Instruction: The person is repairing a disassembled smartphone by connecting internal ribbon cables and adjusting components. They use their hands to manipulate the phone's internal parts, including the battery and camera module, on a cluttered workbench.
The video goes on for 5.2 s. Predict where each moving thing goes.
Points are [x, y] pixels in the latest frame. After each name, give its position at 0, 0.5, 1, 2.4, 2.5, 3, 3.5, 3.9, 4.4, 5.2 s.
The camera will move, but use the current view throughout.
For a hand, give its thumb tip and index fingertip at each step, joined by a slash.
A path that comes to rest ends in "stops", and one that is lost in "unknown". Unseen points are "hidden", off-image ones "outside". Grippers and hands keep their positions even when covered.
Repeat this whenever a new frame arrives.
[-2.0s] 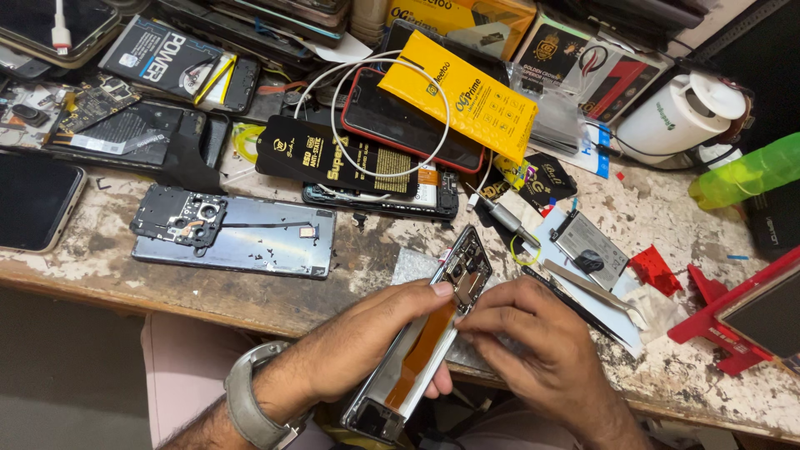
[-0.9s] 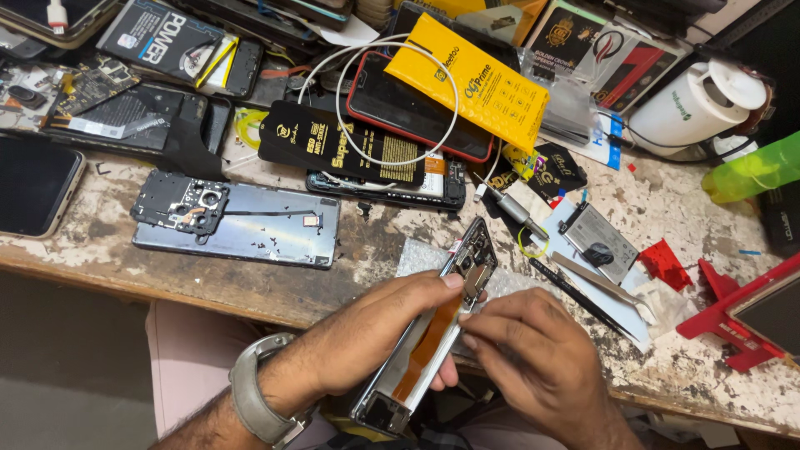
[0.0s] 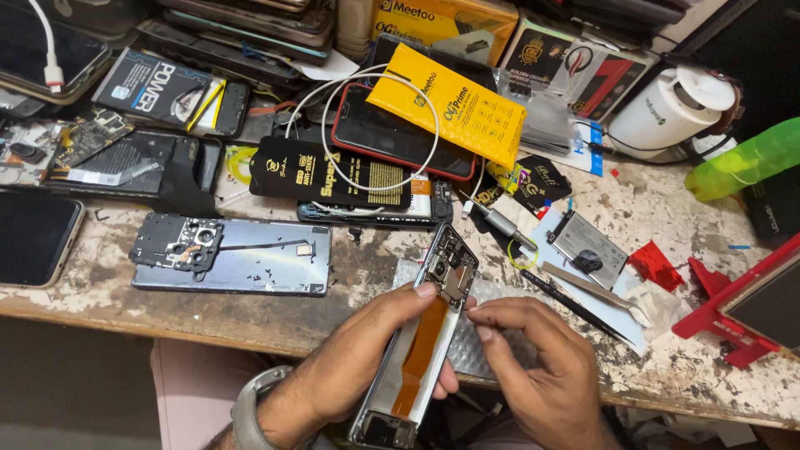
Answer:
opened smartphone with orange ribbon cable: [419, 337] [423, 344] [420, 356] [422, 361] [423, 359] [426, 359] [420, 350] [421, 349] [420, 344] [421, 351]
left hand: [418, 285]/[451, 330] [428, 291]/[453, 330] [443, 307]/[457, 329] [445, 309]/[465, 338] [445, 309]/[458, 343] [439, 320]/[459, 323] [430, 302]/[460, 318] [427, 303]/[457, 317] [415, 297]/[452, 311] [429, 379]/[459, 284]
right hand: [486, 332]/[480, 317] [477, 347]/[463, 322] [480, 359]/[447, 327] [469, 385]/[449, 362] [462, 392]/[446, 373] [455, 428]/[435, 402] [438, 421]/[431, 393] [436, 429]/[426, 409] [447, 434]/[430, 414] [463, 417]/[479, 383]

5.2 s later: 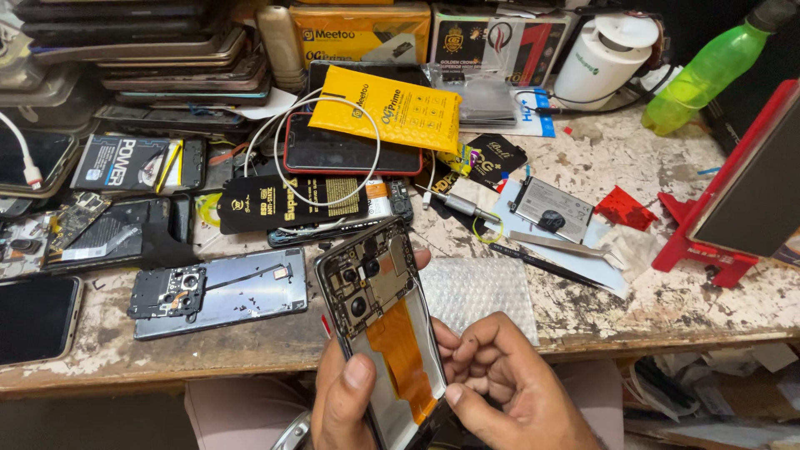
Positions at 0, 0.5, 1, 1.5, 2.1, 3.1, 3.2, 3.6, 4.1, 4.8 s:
opened smartphone with orange ribbon cable: [388, 340] [392, 340] [400, 330] [408, 317] [407, 316] [408, 329] [406, 331] [406, 334] [404, 334] [412, 330]
left hand: [359, 355]/[405, 271] [371, 351]/[400, 269] [373, 326]/[398, 272] [384, 307]/[414, 262] [375, 299]/[419, 270] [392, 289]/[436, 285] [394, 290]/[435, 291] [396, 291]/[432, 303] [402, 310]/[422, 283] [402, 297]/[428, 295]
right hand: [453, 395]/[461, 359] [452, 388]/[457, 361] [465, 338]/[454, 310] [454, 319]/[443, 287] [462, 307]/[436, 285] [472, 335]/[430, 297] [469, 336]/[427, 301] [470, 345]/[428, 315] [470, 364]/[431, 342] [456, 402]/[425, 385]

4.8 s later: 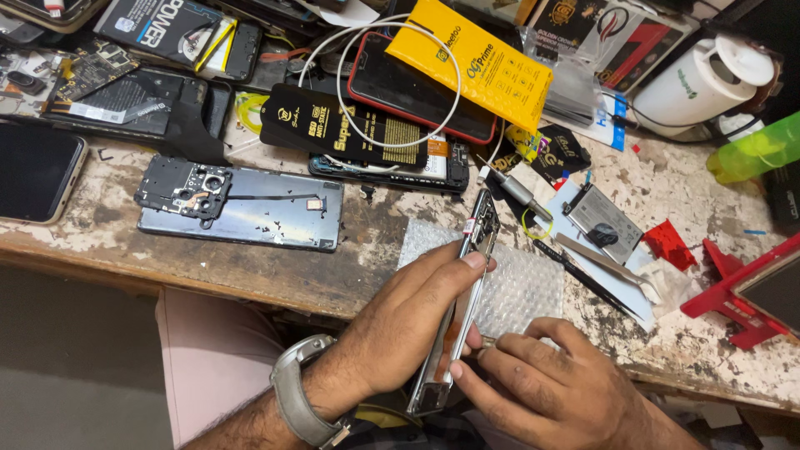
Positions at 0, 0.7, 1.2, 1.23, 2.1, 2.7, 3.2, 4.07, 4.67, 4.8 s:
opened smartphone with orange ribbon cable: [456, 306] [434, 285] [432, 293] [434, 294] [452, 318] [454, 323] [453, 335] [453, 336] [470, 345] [473, 348]
left hand: [461, 270]/[477, 274] [415, 228]/[481, 242] [405, 243]/[470, 228] [406, 244]/[469, 228] [441, 294]/[473, 248] [426, 305]/[468, 258] [422, 327]/[481, 302] [402, 316]/[487, 324] [451, 361]/[478, 302] [455, 366]/[476, 300]
right hand: [481, 391]/[458, 367] [469, 354]/[460, 359] [494, 360]/[502, 339] [491, 361]/[499, 338] [506, 325]/[509, 298] [507, 322]/[502, 301] [506, 315]/[518, 297] [529, 325]/[531, 295] [521, 337]/[530, 289] [520, 341]/[533, 293]

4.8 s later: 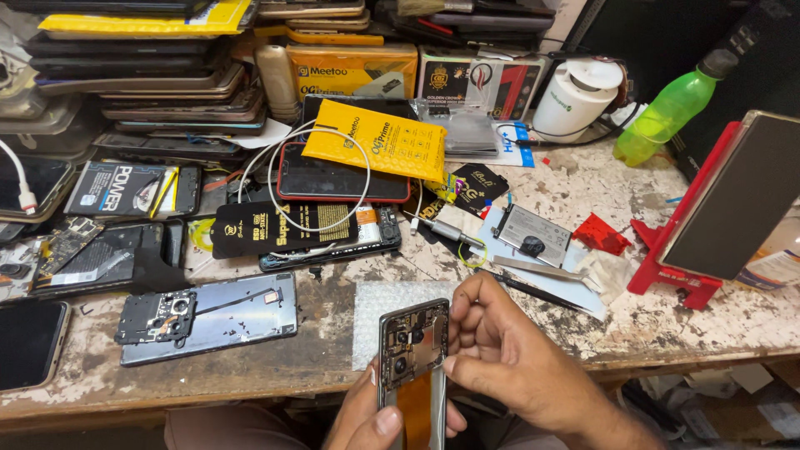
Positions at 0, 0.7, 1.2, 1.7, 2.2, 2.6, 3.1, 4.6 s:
opened smartphone with orange ribbon cable: [414, 387] [408, 391] [415, 399] [423, 391] [427, 383] [416, 390] [395, 398] [393, 388]
left hand: [390, 408]/[423, 342] [380, 396]/[428, 353] [391, 393]/[417, 338] [417, 402]/[435, 316] [433, 396]/[418, 317] [419, 379]/[415, 317] [401, 361]/[427, 330] [397, 341]/[416, 321]
right hand: [448, 369]/[452, 322] [443, 368]/[451, 330] [442, 373]/[449, 334] [445, 376]/[451, 333] [444, 371]/[447, 331] [436, 377]/[443, 363] [443, 402]/[419, 370] outside/[402, 446]

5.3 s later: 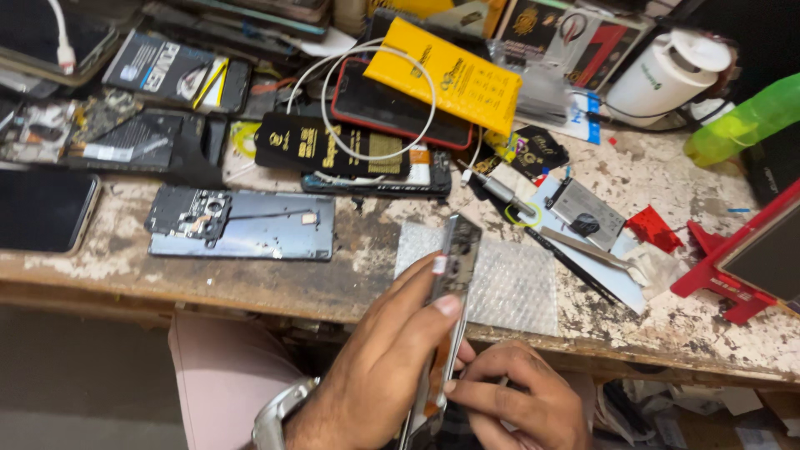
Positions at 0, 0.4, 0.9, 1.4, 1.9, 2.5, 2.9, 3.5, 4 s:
opened smartphone with orange ribbon cable: [440, 335] [414, 303] [477, 291] [482, 292] [480, 285] [474, 287] [474, 290] [480, 288] [482, 289]
left hand: [440, 305]/[464, 278] [390, 302]/[433, 264] [396, 272]/[372, 179] [403, 280]/[422, 255] [411, 291]/[431, 261] [401, 300]/[430, 248] [401, 298]/[433, 243] [411, 291]/[436, 247] [417, 312]/[456, 257]
right hand: [465, 400]/[459, 387] [458, 362]/[468, 329] [538, 295]/[522, 275] [537, 290]/[530, 284] [492, 272]/[470, 257] [489, 276]/[469, 262] [496, 283]/[462, 266] [514, 281]/[461, 266] [495, 264]/[466, 251]

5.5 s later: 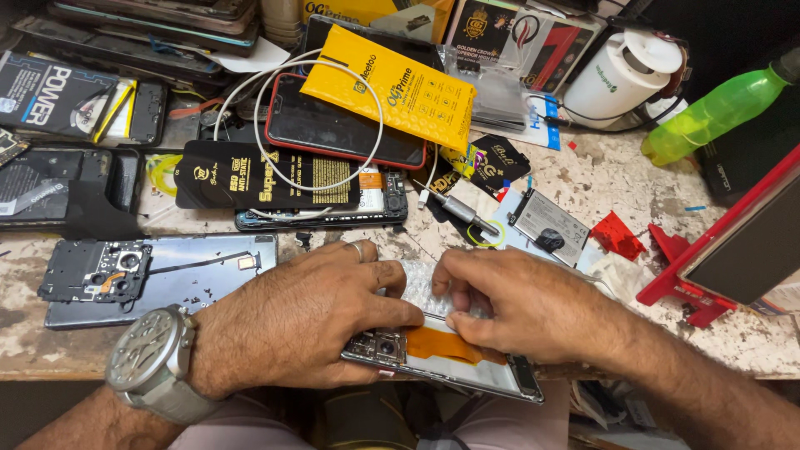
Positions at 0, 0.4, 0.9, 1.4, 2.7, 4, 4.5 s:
opened smartphone with orange ribbon cable: [442, 352] [442, 352] [439, 353] [442, 355] [439, 353] [431, 394] [324, 376]
left hand: [370, 384]/[415, 326] [372, 385]/[414, 324] [372, 387]/[416, 323] [379, 388]/[418, 331] [380, 371]/[446, 312] [365, 404]/[423, 342] [311, 327]/[365, 288]
right hand: [455, 320]/[441, 291] [466, 322]/[455, 303] [464, 330]/[466, 317] [473, 329]/[470, 318] [501, 324]/[490, 313] [527, 367]/[502, 355] [443, 403]/[417, 382]

